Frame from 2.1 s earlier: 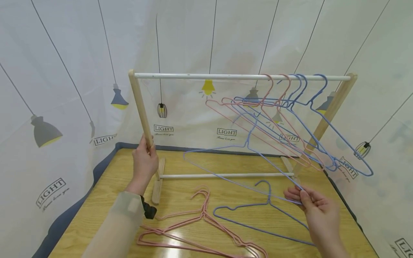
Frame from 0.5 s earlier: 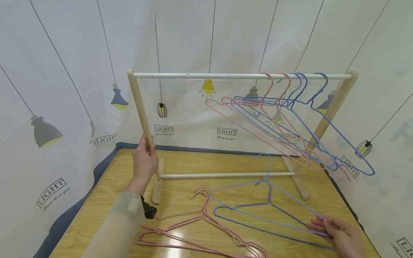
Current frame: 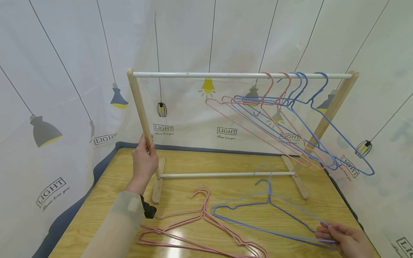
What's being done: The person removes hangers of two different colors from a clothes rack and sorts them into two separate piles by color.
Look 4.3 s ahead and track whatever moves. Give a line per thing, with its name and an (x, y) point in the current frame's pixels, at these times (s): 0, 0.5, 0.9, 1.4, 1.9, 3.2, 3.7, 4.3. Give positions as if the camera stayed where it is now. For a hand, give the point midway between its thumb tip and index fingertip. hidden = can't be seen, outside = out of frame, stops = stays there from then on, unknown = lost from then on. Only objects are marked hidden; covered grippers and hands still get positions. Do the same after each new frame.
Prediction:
pink wire hanger: (257, 119) (257, 119) (257, 119) (257, 119) (257, 120) (261, 113) (259, 109) (240, 137)
right hand: (316, 220) (318, 209) (317, 190) (308, 167) (295, 154) (297, 143) (301, 144) (293, 164)

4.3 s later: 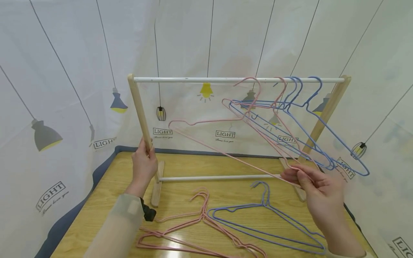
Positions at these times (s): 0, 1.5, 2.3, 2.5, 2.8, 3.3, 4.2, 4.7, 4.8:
pink wire hanger: (237, 139) (209, 218) (201, 228) stops
right hand: (289, 166) (253, 220) (245, 229) (245, 227) (252, 214) (290, 186) (300, 158) (300, 154) (301, 153)

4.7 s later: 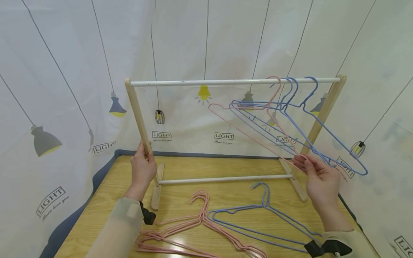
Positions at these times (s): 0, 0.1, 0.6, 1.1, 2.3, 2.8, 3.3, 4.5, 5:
pink wire hanger: (261, 125) (262, 124) (274, 117) (272, 117) (222, 193) (211, 209) (204, 222) (199, 232) (199, 232)
right hand: (297, 154) (299, 153) (308, 149) (311, 153) (271, 205) (260, 216) (252, 225) (254, 221) (283, 192)

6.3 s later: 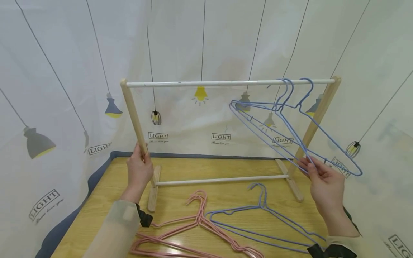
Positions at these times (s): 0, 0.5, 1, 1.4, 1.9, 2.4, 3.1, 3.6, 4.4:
blue wire hanger: (273, 128) (273, 126) (279, 122) (274, 129) (262, 147) (256, 177) (262, 199) (264, 209) (262, 223)
right hand: (304, 157) (313, 151) (320, 149) (319, 156) (312, 171) (306, 192) (315, 212) (313, 222) (313, 223)

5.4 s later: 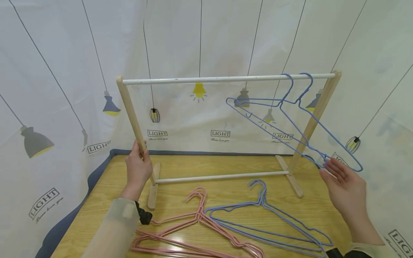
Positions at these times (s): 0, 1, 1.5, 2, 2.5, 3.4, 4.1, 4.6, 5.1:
blue notched hanger: (276, 123) (276, 124) (277, 123) (281, 122) (280, 133) (262, 186) (265, 200) (264, 210) (263, 219)
right hand: (320, 162) (304, 153) (310, 150) (320, 152) (324, 162) (307, 201) (313, 215) (310, 222) (308, 227)

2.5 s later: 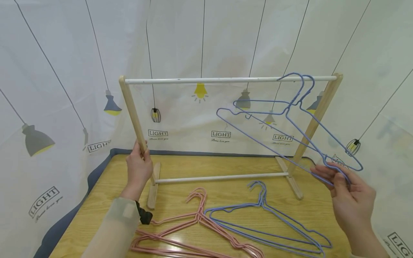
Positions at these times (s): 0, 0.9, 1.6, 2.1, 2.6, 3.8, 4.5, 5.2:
blue notched hanger: (281, 135) (263, 187) (265, 201) (264, 211) (263, 220) stops
right hand: (324, 164) (307, 202) (313, 216) (310, 224) (308, 228) (330, 189) (343, 155) (333, 153)

